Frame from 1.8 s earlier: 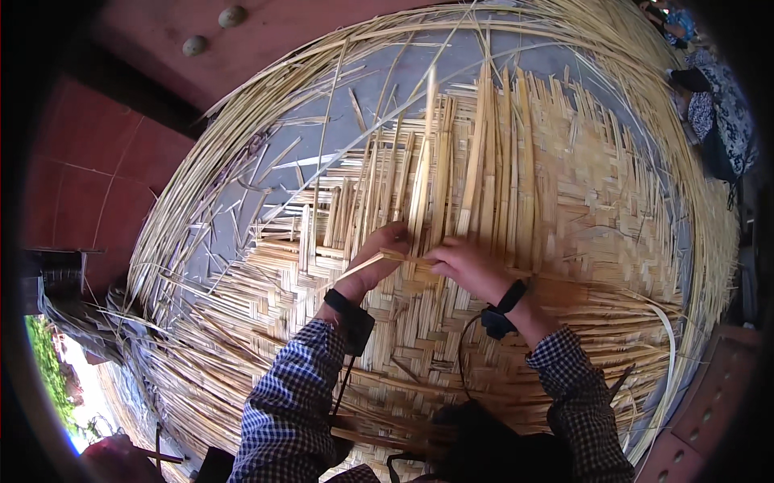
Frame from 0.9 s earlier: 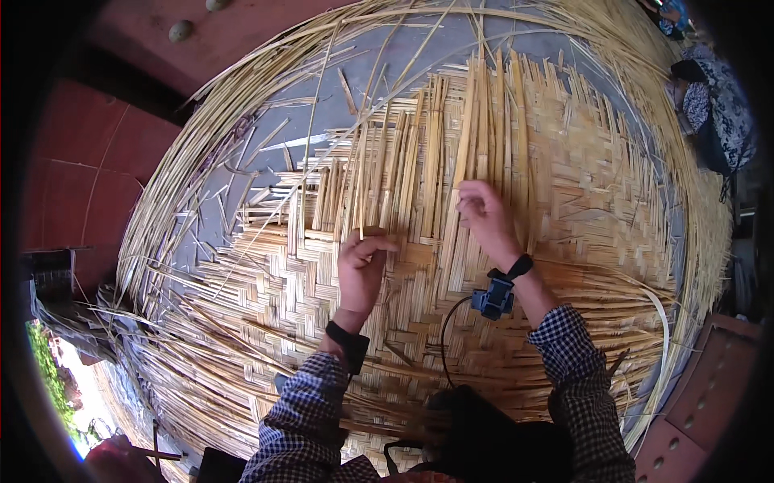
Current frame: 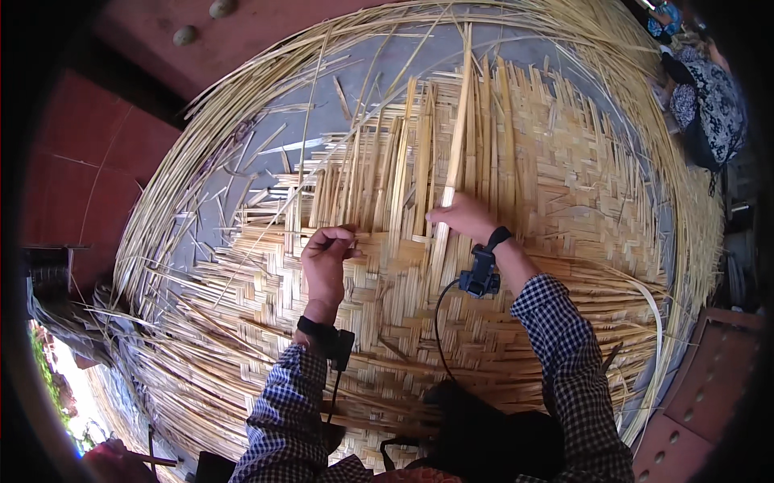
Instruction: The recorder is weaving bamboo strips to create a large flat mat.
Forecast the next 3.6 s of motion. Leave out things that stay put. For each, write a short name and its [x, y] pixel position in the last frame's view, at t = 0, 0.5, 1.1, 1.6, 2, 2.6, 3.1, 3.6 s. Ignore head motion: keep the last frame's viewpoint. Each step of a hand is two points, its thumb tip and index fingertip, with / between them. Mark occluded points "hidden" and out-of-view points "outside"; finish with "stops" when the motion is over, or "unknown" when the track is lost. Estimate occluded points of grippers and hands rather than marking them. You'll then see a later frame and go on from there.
short bamboo weaving strip: [357, 235] [346, 233] [346, 233] [346, 233] [346, 233] [346, 233] [340, 203] [356, 215]
thin bamboo strip: [423, 163] [425, 147] [430, 150] [434, 150] [417, 156] [418, 168] hidden hidden
left hand: [347, 234]/[349, 232] [424, 169]/[424, 159] [432, 168]/[430, 158] [437, 167]/[441, 158] [413, 171]/[416, 150] [333, 252]/[338, 243] [347, 204]/[350, 201] [374, 211]/[374, 200]
right hand: [429, 213]/[433, 215] [428, 214]/[428, 213] [429, 214]/[429, 218] [433, 219]/[437, 221] [432, 220]/[440, 218] [440, 210]/[457, 204] [380, 234]/[386, 230] [385, 226]/[393, 225]

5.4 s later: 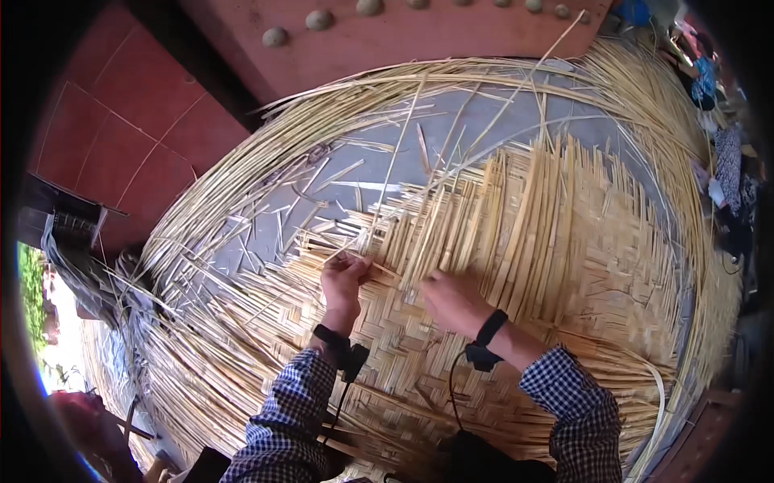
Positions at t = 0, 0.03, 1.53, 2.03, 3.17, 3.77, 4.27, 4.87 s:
short bamboo weaving strip: [375, 266] [373, 265] [352, 248] [359, 250] hidden hidden hidden hidden
left hand: [360, 261]/[354, 264] [362, 260]/[356, 264] [368, 247]/[366, 239] [351, 251]/[357, 238] [398, 332]/[406, 304] unknown
right hand: [427, 300]/[425, 291] [425, 295]/[422, 286] [380, 271]/[379, 270] [390, 266]/[387, 264] [530, 444]/[535, 433] [508, 451]/[507, 443] [486, 461]/[485, 455] [494, 449]/[492, 444]

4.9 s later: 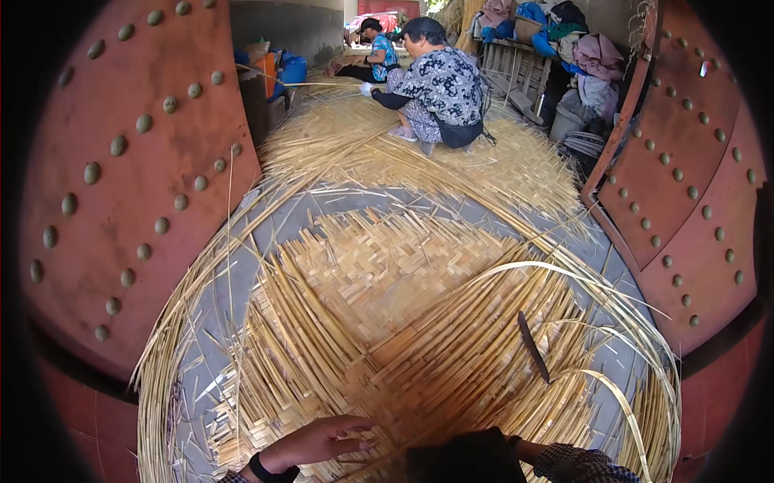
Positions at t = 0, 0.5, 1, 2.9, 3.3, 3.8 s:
long bamboo strip: hidden [363, 454] [324, 456] [381, 419] [358, 471] hidden
left hand: [369, 447]/[375, 424] outside/[342, 469] [300, 451]/[303, 450] [359, 373]/[352, 372] [301, 417]/[299, 414] unknown
right hand: [453, 438]/[449, 437] [450, 431]/[446, 428] [455, 433]/[453, 429] [413, 473]/[396, 470] [426, 457]/[417, 454] [440, 448]/[434, 440]

